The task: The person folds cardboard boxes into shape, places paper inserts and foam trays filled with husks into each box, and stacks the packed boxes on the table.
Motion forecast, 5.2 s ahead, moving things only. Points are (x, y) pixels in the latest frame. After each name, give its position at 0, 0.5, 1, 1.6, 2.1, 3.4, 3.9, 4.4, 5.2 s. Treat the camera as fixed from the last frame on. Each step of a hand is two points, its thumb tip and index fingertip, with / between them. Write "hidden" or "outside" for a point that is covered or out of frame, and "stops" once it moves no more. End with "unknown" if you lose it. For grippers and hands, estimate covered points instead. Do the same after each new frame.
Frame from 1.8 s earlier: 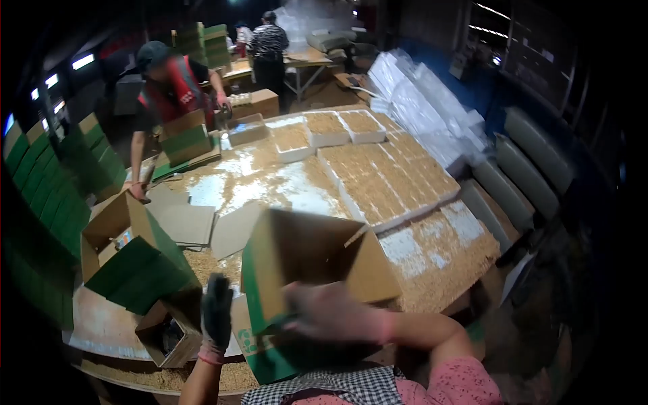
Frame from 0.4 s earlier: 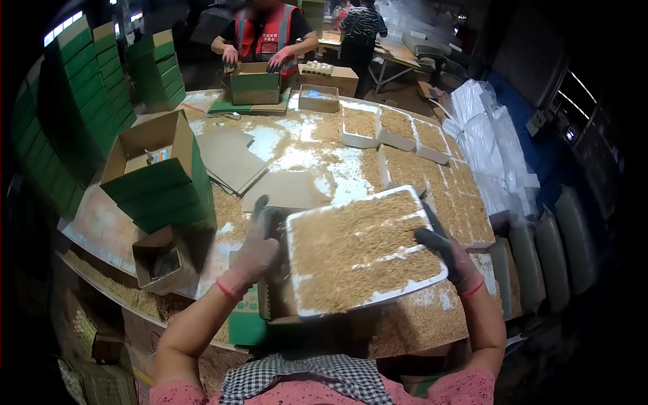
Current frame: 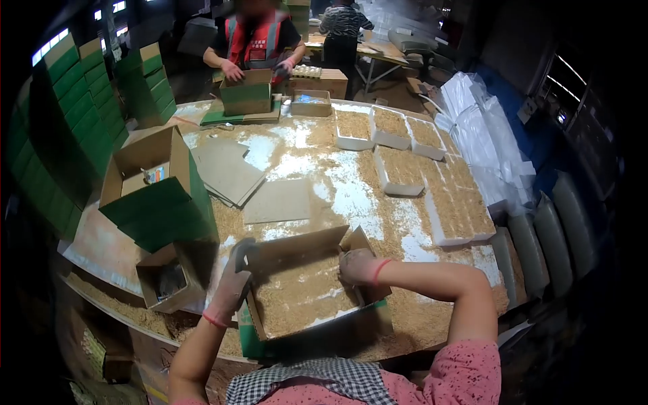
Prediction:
green and brown cardboard box: (309, 289) (303, 292) (303, 292) (303, 292) (303, 292) (136, 168) (134, 158) stops
green and brown cardboard box: (249, 334) (249, 334) (249, 334) (249, 334) (249, 334) (249, 334) (311, 303) (352, 265) (342, 284)
brown paper insert sheet: (277, 200) (273, 199) (347, 200) (278, 239) (294, 293) (118, 165) hidden hidden hidden
small printed packet: hidden hidden hidden (162, 218) (292, 290) (126, 160) hidden hidden hidden
left hand: (248, 277)/(257, 243) (237, 236)/(233, 227) (162, 266)/(145, 261) (163, 232)/(155, 227) (240, 288)/(247, 262) (120, 217)/(104, 204) (256, 281)/(234, 271) (300, 286)/(290, 255) (365, 309)/(378, 296)
right hand: (340, 277)/(343, 261) (287, 194)/(289, 162) (373, 198)/(371, 196) (329, 283)/(322, 277) (361, 271)/(346, 254) (166, 147)/(161, 159) (369, 263)/(376, 251) (416, 227)/(432, 196) (352, 204)/(359, 177)

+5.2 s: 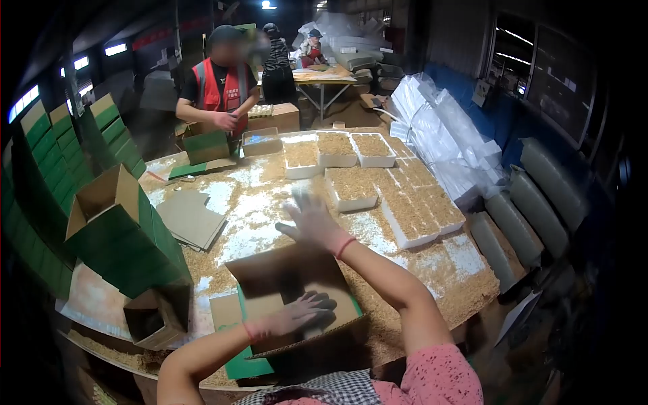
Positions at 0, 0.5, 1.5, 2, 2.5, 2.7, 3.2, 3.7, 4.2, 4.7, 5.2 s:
green and brown cardboard box: (296, 302) (268, 318) (287, 313) (281, 300) (278, 308) (269, 318) (276, 316) stops
white foam tray of husks: (423, 215) (423, 215) (419, 218) (358, 244) (270, 314) (254, 320) (254, 320) (254, 320) (254, 320) hidden hidden
brown paper insert sheet: hidden hidden hidden hidden hidden (160, 230) (211, 225) (261, 220) (313, 226) (234, 302) (246, 312)
small printed packet: hidden hidden hidden hidden hidden hidden hidden hidden hidden (124, 281) (222, 323)
left hand: (315, 321)/(329, 308) (254, 309)/(243, 265) (241, 287)/(240, 278) (236, 276)/(242, 258) (205, 296)/(209, 273) (187, 289)/(185, 275) (154, 315)/(152, 311) (148, 312)/(148, 309) (152, 300)/(150, 299) (129, 282)/(127, 280) (165, 306)/(162, 288)
right hand: (283, 228)/(287, 202) (335, 329)/(332, 309) (416, 239)/(421, 244) (412, 262)/(406, 244) (299, 304)/(299, 289) (239, 299)/(258, 293) (206, 242)/(205, 230) (292, 206)/(284, 199) (356, 244)/(346, 227) (268, 332)/(245, 334) (306, 286)/(295, 268)

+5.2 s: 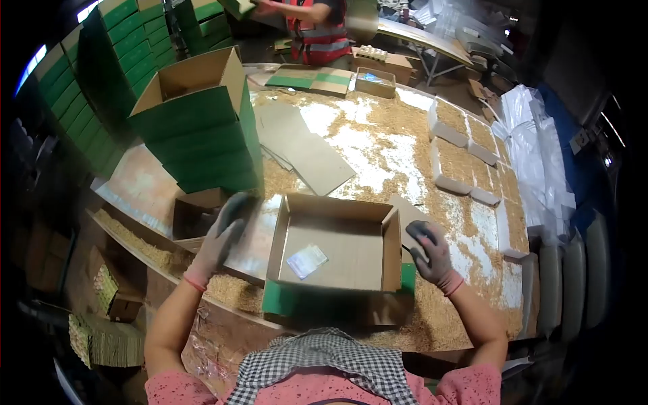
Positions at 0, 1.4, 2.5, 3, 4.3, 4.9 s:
green and brown cardboard box: (279, 283) (279, 283) (373, 277) (433, 257) (372, 270) (414, 260)
left hand: (242, 221)/(246, 199) (145, 151)/(139, 141) (326, 259)/(300, 248) (392, 252)/(400, 219) (375, 265)/(376, 211) (392, 254)/(377, 225)
right hand: (409, 252)/(409, 229) (265, 71)/(255, 85) (434, 248)/(435, 239) (483, 222)/(506, 200) (416, 308)/(414, 289) (401, 321)/(404, 303)

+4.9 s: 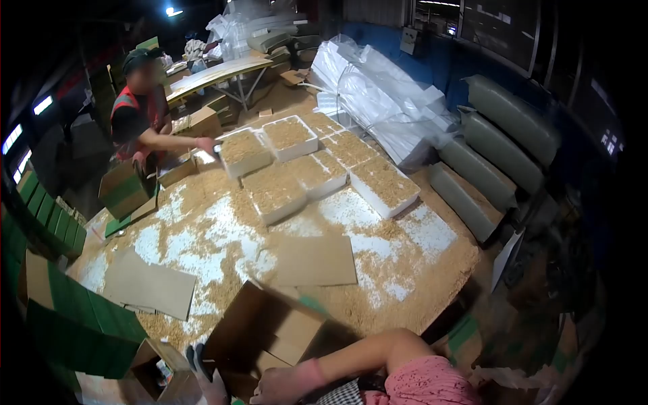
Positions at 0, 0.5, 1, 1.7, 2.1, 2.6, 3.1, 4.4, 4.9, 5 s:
green and brown cardboard box: (265, 339) (274, 314) (262, 332) (247, 359) (252, 354) (252, 354) (252, 354) (146, 249) hidden hidden
white foam tray of husks: (385, 185) (383, 185) (341, 230) (249, 356) (250, 356) (250, 356) (250, 356) hidden hidden hidden
brown paper insert sheet: (315, 260) (315, 260) (315, 260) (315, 260) (316, 259) (336, 262) (196, 258) hidden hidden hidden
small printed packet: hidden hidden hidden hidden hidden (165, 363) (117, 355) hidden hidden hidden
left hand: (218, 367)/(194, 349) (221, 353)/(205, 344) (209, 350)/(200, 329) (191, 370)/(183, 345) (133, 383)/(129, 378) (155, 360)/(159, 365) (117, 358)/(114, 353) (83, 366)/(69, 344) unknown
right hand: outside/(270, 392) (406, 206)/(391, 197) (404, 243)/(392, 238) (284, 333)/(276, 327) (325, 263)/(325, 228) (345, 275)/(353, 245) (254, 304)/(242, 298) (193, 254)/(190, 247) unknown

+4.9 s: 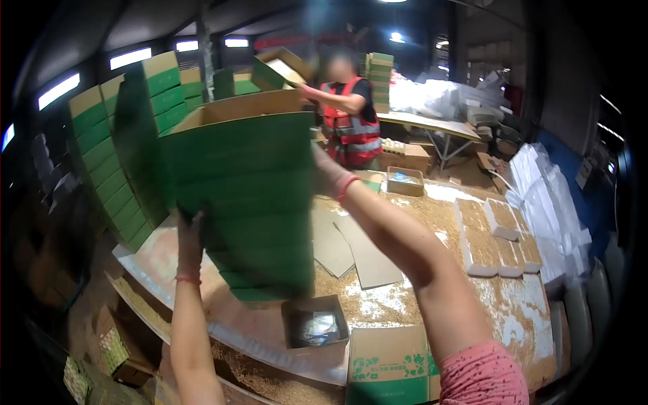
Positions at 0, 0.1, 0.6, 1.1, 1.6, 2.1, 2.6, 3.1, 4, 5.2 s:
green and brown cardboard box: (397, 367) (397, 367) (410, 364) (439, 333) (470, 345) (472, 361) (436, 364) (447, 355) (427, 360) (415, 359)
white foam tray of husks: (480, 253) (480, 253) (480, 253) (480, 253) (480, 253) (480, 253) (480, 253) (480, 253) (493, 303) (409, 360)
left hand: (198, 210)/(185, 195) (196, 212)/(179, 196) (363, 362)/(346, 346) (435, 339)/(437, 314) (411, 328)/(403, 322) (476, 378)/(488, 359) (430, 361)/(438, 322) (388, 357)/(390, 336) (386, 350)/(385, 338) (373, 330)/(374, 315)
right hand: (298, 132)/(277, 141) (308, 140)/(287, 146) (459, 343)/(470, 330) (491, 308)/(492, 296) (520, 363)/(518, 356) (487, 297)/(490, 275) (479, 375)/(474, 365) (489, 336)/(471, 342) (516, 301)/(521, 298) (427, 306)/(421, 305)

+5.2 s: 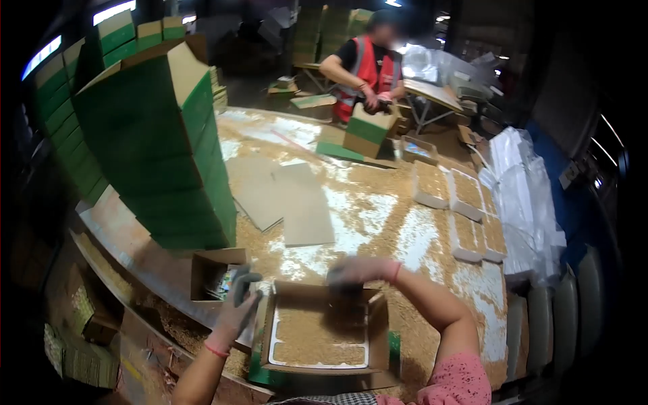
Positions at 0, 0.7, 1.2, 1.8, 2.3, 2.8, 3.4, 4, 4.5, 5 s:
green and brown cardboard box: (324, 332) (324, 332) (324, 332) (324, 332) (319, 326) (274, 6) hidden hidden hidden hidden
green and brown cardboard box: (258, 354) (258, 354) (258, 354) (258, 354) (258, 354) (258, 354) (258, 354) (343, 333) (365, 317) (335, 333)
brown paper insert sheet: (306, 208) (377, 234) (314, 333) (312, 344) hidden hidden hidden hidden hidden hidden
small printed packet: hidden (234, 279) (212, 258) (284, 312) (312, 310) hidden hidden hidden hidden hidden
left hand: (255, 295)/(259, 278) (235, 269)/(228, 272) (218, 259)/(217, 258) (263, 342)/(263, 322) (290, 339)/(265, 300) (83, 120)/(85, 107) (93, 164)/(88, 147) (282, 329)/(264, 308) (336, 346)/(338, 324) (312, 310)/(302, 289)
right hand: (329, 280)/(329, 276) (393, 238)/(402, 224) (335, 368)/(320, 365) (361, 344)/(358, 327) (356, 328)/(356, 320) (329, 22)/(311, 34) (291, 115)/(277, 123) (420, 312)/(434, 297) (450, 292)/(446, 283) (371, 349)/(381, 333)

